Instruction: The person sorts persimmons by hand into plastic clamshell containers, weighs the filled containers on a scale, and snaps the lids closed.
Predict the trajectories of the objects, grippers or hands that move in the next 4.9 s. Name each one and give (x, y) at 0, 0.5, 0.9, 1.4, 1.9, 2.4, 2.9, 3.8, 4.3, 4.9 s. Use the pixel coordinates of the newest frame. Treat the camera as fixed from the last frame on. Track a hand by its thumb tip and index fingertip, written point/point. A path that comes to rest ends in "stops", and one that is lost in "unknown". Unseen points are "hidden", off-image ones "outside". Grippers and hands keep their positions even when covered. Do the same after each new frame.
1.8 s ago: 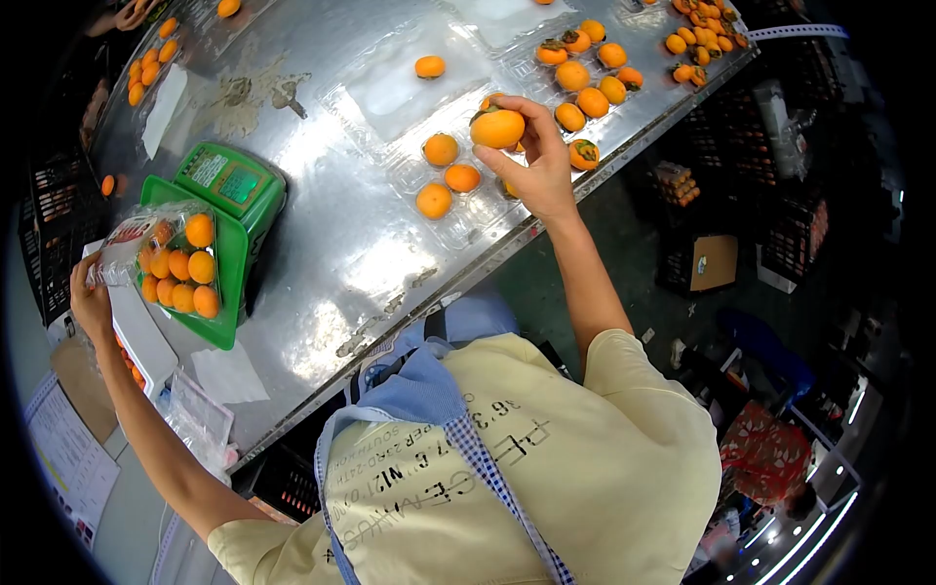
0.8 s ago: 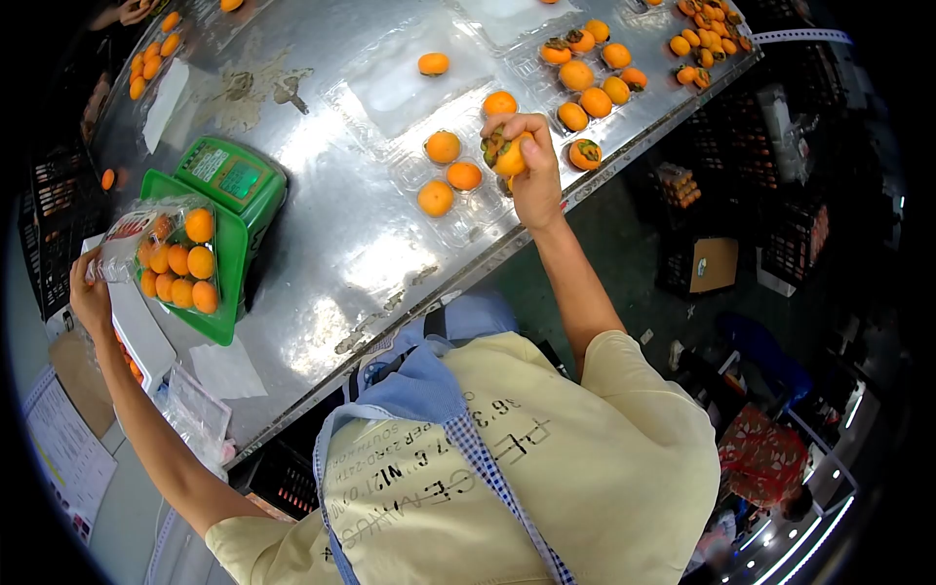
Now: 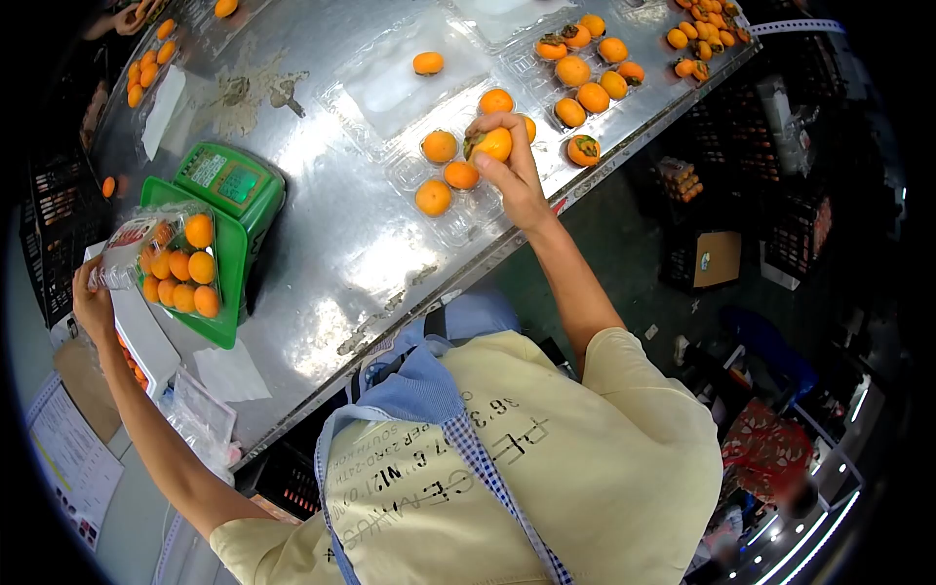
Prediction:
yellow-orange persimmon: (490, 145) (608, 98) (658, 31) outside outside stops
orange persimmon: (611, 50) (611, 50) (611, 50) (611, 50) (611, 50) (611, 50) (618, 42) (601, 48) (600, 61) (592, 57)
right hand: (479, 161)/(481, 129) (604, 89)/(604, 78) (651, 24)/(660, 28) outside outside (617, 48)/(624, 38) (610, 47)/(626, 31) (597, 59)/(598, 26) (618, 52)/(592, 40) (588, 65)/(590, 39)

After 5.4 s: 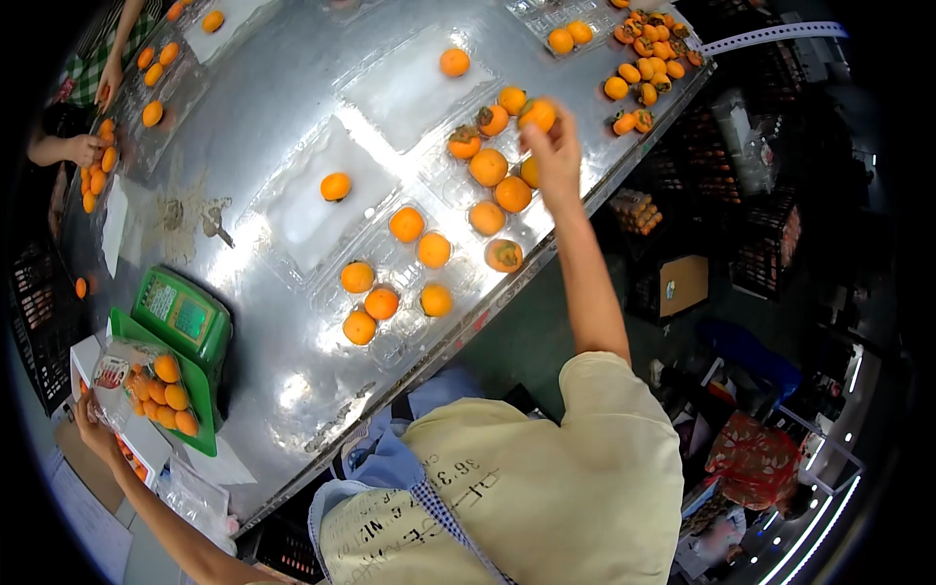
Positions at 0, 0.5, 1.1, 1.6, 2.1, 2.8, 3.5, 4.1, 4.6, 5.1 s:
orange persimmon: (537, 116) (608, 21) (593, 27) (593, 27) (593, 27) (593, 27) (593, 27) (593, 27) hidden hidden
yellowish persimmon: (532, 171) (532, 171) (532, 171) (536, 175) (554, 170) (534, 170) stops
large orange persimmon: (488, 167) (488, 167) (488, 167) (488, 167) (488, 167) (488, 167) (479, 215) (327, 340) (197, 392) (140, 416)
right hand: (524, 127)/(541, 100) (596, 16)/(617, 24) (545, 54)/(547, 40) (549, 187)/(528, 155) (566, 178)/(550, 154) (497, 175)/(523, 142) (509, 187)/(444, 198) (355, 332)/(306, 327) unknown

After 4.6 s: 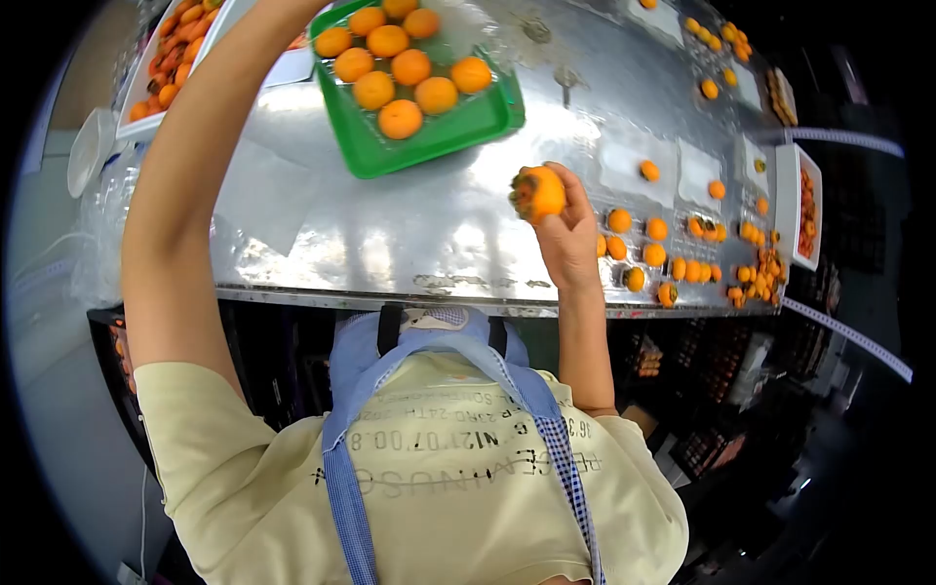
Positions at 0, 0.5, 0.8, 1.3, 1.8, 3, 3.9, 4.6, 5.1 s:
large orange persimmon: (592, 144) (425, 45) (434, 42) (429, 42) (429, 42) hidden hidden hidden hidden
clear labeled clamshell of persimmons: (405, 64) (405, 64) (405, 64) (405, 64) (395, 62) (278, 98) (362, 65) (510, 226) (509, 250)

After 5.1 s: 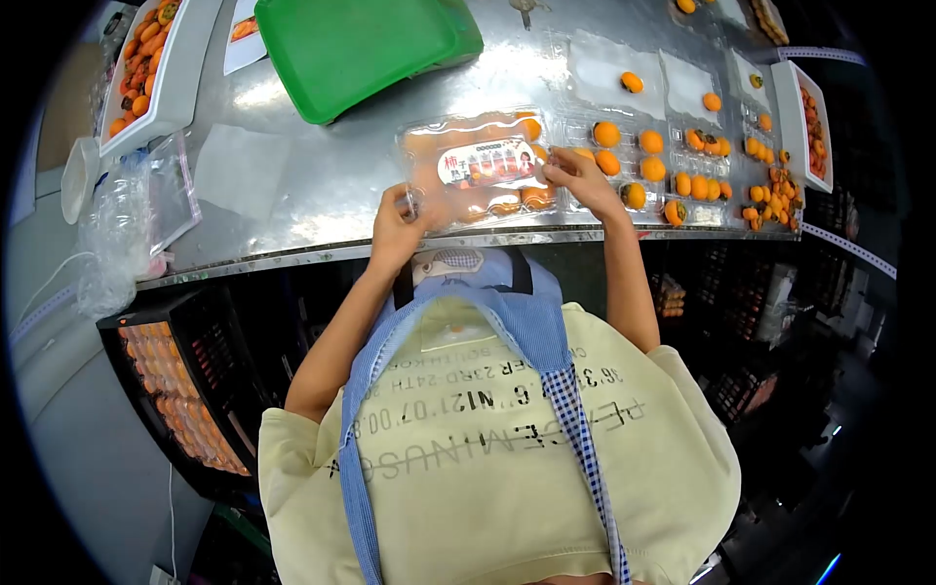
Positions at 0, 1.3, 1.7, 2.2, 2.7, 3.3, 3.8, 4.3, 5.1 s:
clear labeled clamshell of persimmons: (480, 170) (486, 165) (484, 166) (489, 166) (492, 167) (488, 168) (486, 169) (494, 169) (501, 177)
left hand: (436, 214)/(411, 188) (417, 71)/(408, 62) (414, 67)/(411, 55) (428, 79)/(429, 47) (469, 56)/(456, 49) (465, 49)/(455, 47) (466, 52)/(457, 49) (468, 59)/(463, 51) (479, 95)/(480, 87)
right hand: (546, 171)/(551, 152) (516, 92)/(543, 66) (524, 68)/(534, 68) (537, 56)/(545, 41) (535, 61)/(547, 42) (494, 141)/(492, 117) (490, 149)/(485, 124) (527, 195)/(520, 191) (510, 220)/(504, 190)

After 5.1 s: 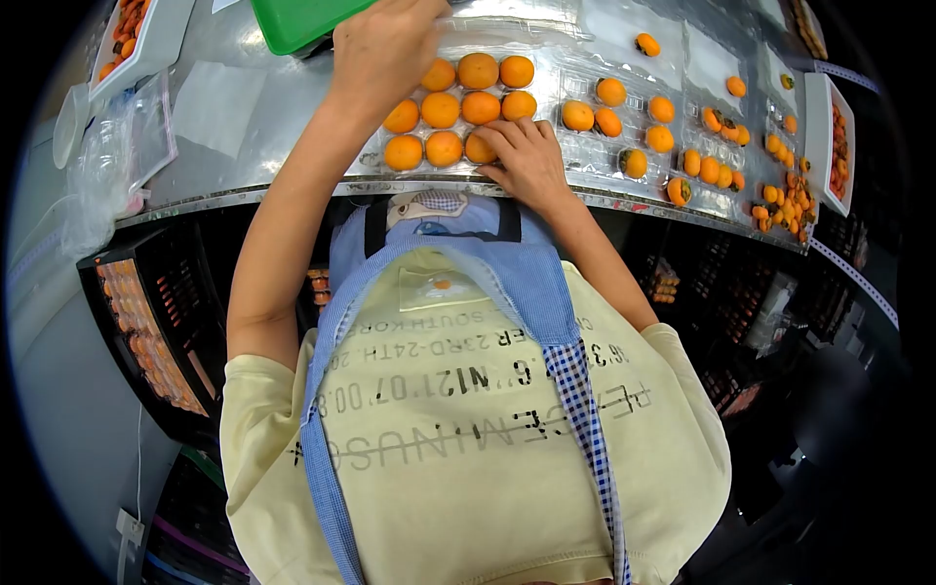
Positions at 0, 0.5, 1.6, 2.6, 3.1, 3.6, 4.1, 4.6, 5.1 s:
clear labeled clamshell of persimmons: (459, 110) (457, 110) (460, 111) (469, 83) (471, 82) (472, 81) (475, 81) (474, 82) (468, 93)
left hand: (448, 20)/(449, 11) (449, 23)/(449, 13) (401, 155)/(385, 132) (416, 125)/(408, 126) (422, 122)/(424, 129) (424, 121)/(427, 128) (424, 121)/(431, 126) (427, 125)/(432, 129) (370, 101)/(366, 113)
right hand: (486, 169)/(481, 133) (485, 163)/(476, 131) (537, 155)/(545, 145) (522, 145)/(548, 126) (521, 147)/(548, 128) (528, 162)/(525, 164) (509, 137)/(504, 137) (508, 138)/(503, 140) (555, 141)/(547, 141)

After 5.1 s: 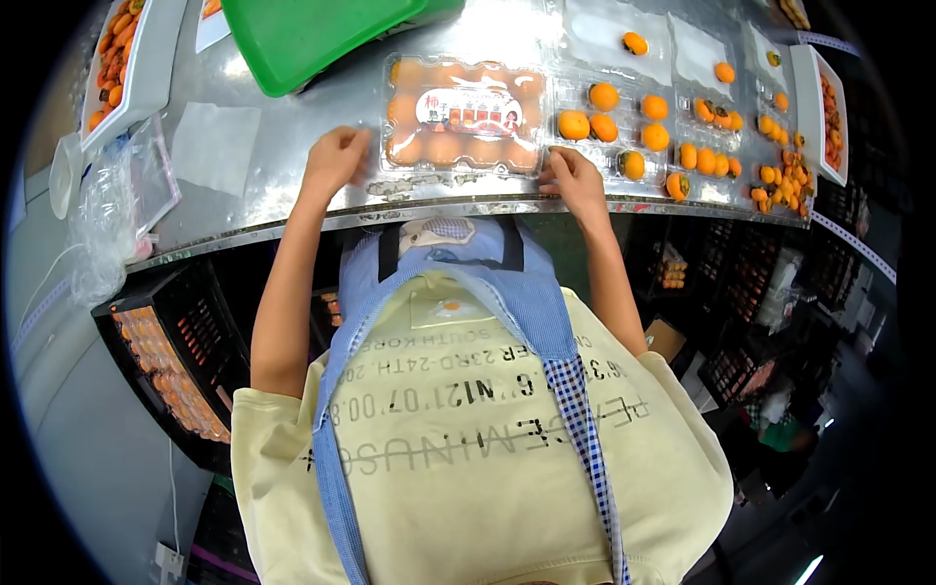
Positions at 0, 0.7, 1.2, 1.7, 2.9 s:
clear labeled clamshell of persimmons: (464, 114) (440, 131) (465, 141) (393, 212) (345, 459)
left hand: (369, 133)/(367, 144) (363, 150)/(366, 159) (408, 162)/(393, 154) (426, 303)/(383, 261) (382, 475)/(365, 467)
right hand: (554, 154)/(545, 154) (512, 150)/(514, 160) (556, 154)/(552, 163) (496, 257)/(438, 191) (273, 472)/(265, 467)

